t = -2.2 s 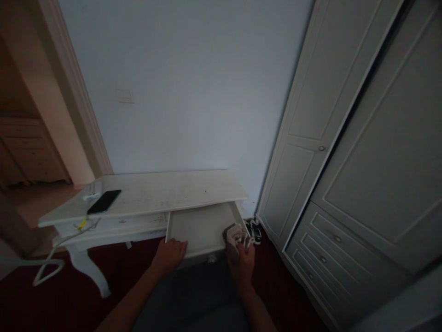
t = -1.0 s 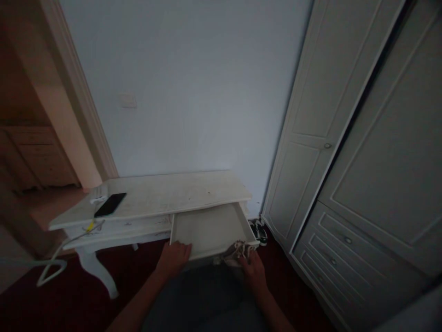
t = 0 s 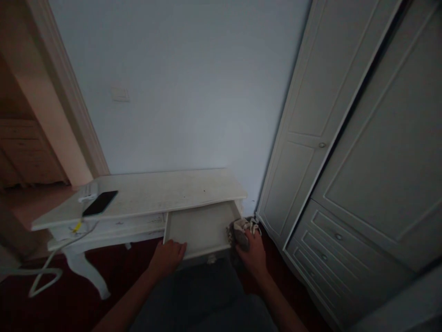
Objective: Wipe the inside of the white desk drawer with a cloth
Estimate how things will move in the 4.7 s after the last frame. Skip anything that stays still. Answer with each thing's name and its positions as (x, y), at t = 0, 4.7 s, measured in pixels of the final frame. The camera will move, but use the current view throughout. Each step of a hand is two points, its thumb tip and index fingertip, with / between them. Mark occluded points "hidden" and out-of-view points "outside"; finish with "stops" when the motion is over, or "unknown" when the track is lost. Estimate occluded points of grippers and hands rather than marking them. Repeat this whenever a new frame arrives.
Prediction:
grey-brown patterned cloth: (242, 233) (231, 239)
right hand: (240, 246)/(243, 232) (227, 244)/(228, 229)

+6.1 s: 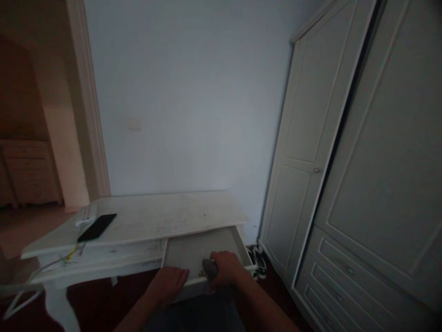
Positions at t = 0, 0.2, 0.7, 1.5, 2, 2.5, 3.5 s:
grey-brown patterned cloth: (211, 271) (206, 272) (214, 268) (220, 269) (208, 270) (197, 274) (195, 274)
left hand: (184, 277)/(186, 276) (180, 280)/(186, 275) (181, 280)/(186, 274) (184, 275)/(181, 281) (180, 279)/(180, 281) stops
right hand: (211, 293)/(212, 262) (207, 296)/(207, 264) (211, 290)/(213, 260) (216, 289)/(219, 258) (208, 290)/(209, 262) (197, 296)/(199, 264) (192, 294)/(194, 265)

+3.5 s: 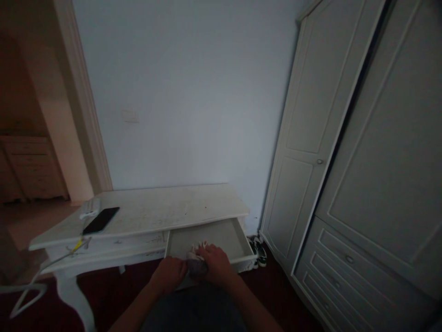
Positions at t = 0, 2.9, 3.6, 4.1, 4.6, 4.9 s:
grey-brown patterned cloth: (197, 263) (154, 248) (170, 252) (168, 254) stops
left hand: (184, 266)/(181, 271) (155, 242)/(147, 238) (173, 251)/(164, 247) unknown
right hand: (194, 281)/(196, 255) (214, 250)/(214, 235) (216, 252)/(217, 251) (216, 251)/(217, 252) (215, 250)/(216, 252) (180, 250)/(185, 253)

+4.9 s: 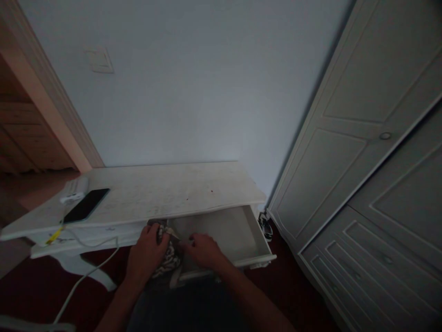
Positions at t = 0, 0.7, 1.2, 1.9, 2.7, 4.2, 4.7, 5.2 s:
grey-brown patterned cloth: (166, 251) (167, 248) (169, 244) (154, 296) (197, 272) (141, 255) (156, 248) (164, 235)
left hand: (165, 230)/(161, 230) (150, 244)/(157, 222) (167, 256)/(165, 227) (135, 219)/(137, 215) (189, 286)/(182, 244) (136, 251)/(136, 251) (166, 227)/(169, 235) (171, 240)/(164, 234)
right hand: (181, 243)/(188, 244) (181, 229)/(186, 223) (171, 235)/(180, 216) (182, 307)/(173, 258) (208, 247)/(213, 221) (198, 262)/(200, 252) (203, 265)/(206, 253) (207, 279)/(216, 262)

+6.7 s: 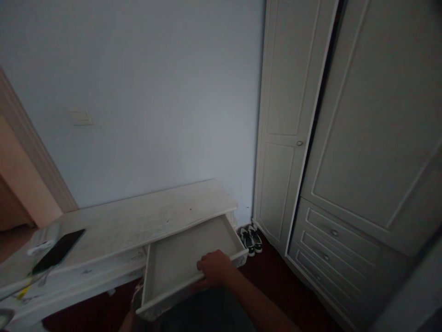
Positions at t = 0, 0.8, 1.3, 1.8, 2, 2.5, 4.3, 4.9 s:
grey-brown patterned cloth: hidden hidden (156, 277) (179, 292) (185, 290) (171, 295) (176, 289) (183, 287)
right hand: (193, 291)/(203, 273) (194, 290)/(204, 278) (193, 290)/(203, 279) (206, 287)/(212, 269) (225, 277)/(231, 262) (223, 275)/(230, 263) (225, 277)/(218, 254) (225, 279)/(221, 258)

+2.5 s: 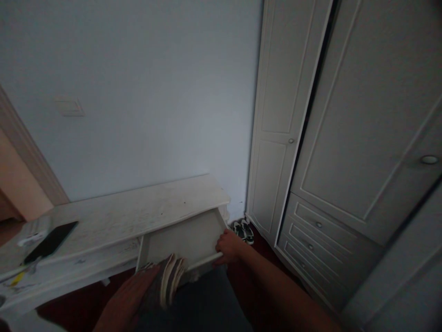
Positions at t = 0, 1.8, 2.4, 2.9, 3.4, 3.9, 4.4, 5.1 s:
grey-brown patterned cloth: (164, 282) (170, 276) (176, 274) (170, 275) (170, 269) (188, 264) (220, 259) (231, 249)
left hand: (143, 302)/(162, 268) (156, 300)/(168, 267) (172, 285)/(181, 264) (165, 293)/(174, 273) (162, 282)/(172, 262) (192, 272)/(190, 261) (212, 284)/(213, 243) (224, 255)/(228, 242)
right hand: (215, 264)/(221, 253) (216, 265)/(210, 245) (216, 267)/(213, 248) (217, 266)/(215, 250) (216, 265)/(215, 251) (216, 267)/(216, 251) (217, 253)/(214, 246) (234, 238)/(224, 231)

